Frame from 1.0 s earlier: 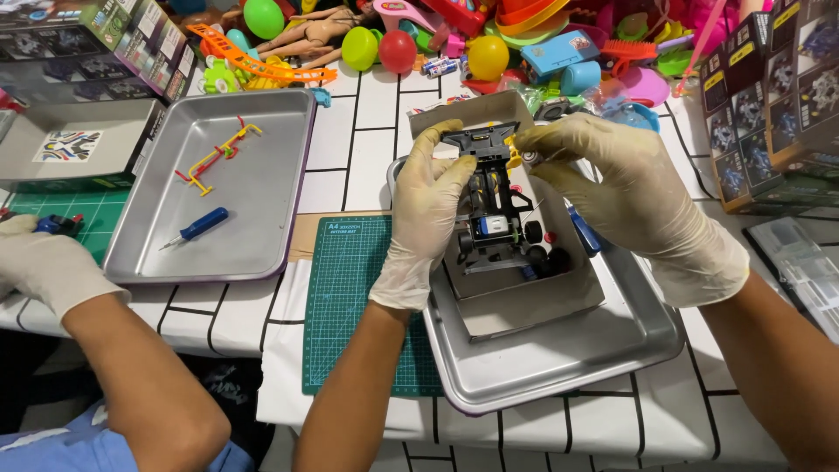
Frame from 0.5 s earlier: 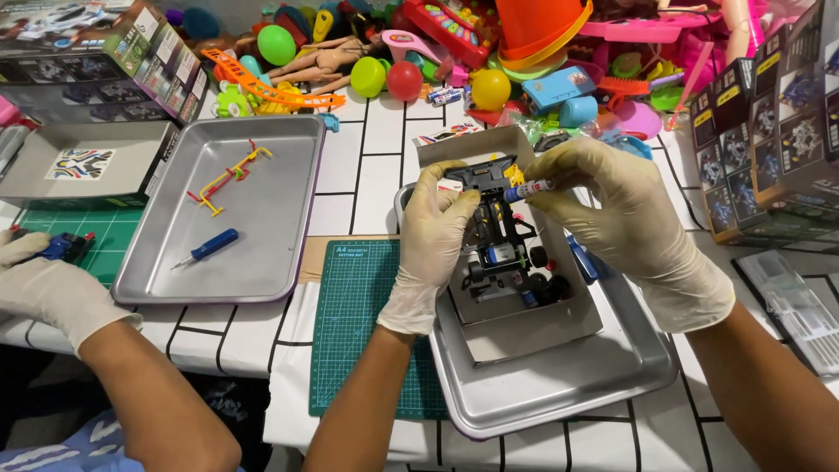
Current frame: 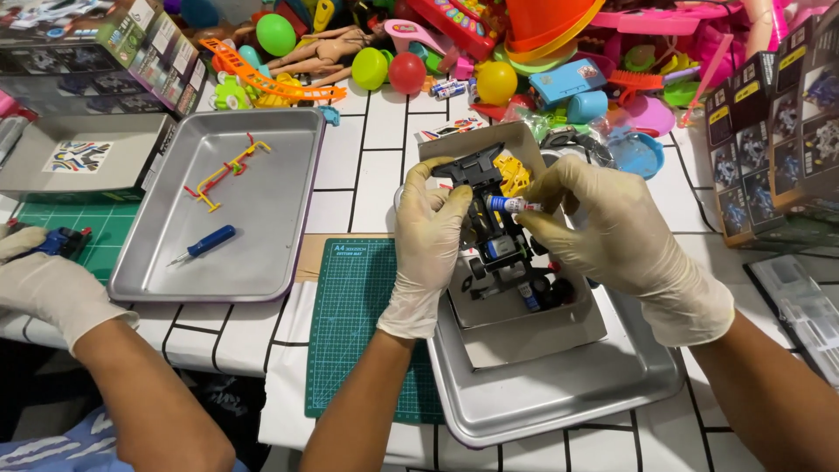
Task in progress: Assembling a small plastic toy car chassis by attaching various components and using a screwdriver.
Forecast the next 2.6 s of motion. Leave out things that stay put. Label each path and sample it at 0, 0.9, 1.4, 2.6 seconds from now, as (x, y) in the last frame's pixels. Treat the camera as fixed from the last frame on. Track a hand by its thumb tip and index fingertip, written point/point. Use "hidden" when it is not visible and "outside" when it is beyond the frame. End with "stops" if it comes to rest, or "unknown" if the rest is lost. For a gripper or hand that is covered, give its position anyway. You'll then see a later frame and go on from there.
black toy car chassis: (486, 218) (487, 209) (492, 207) (500, 206)
blue and white AA battery: (511, 205) (495, 215) (495, 201) (496, 190)
left hand: (465, 189)/(453, 164) (478, 191)/(462, 157) (478, 193)/(460, 150) (494, 200)/(449, 140)
right hand: (523, 216)/(536, 198) (488, 231)/(516, 218) (490, 225)/(519, 215) (507, 212)/(514, 200)

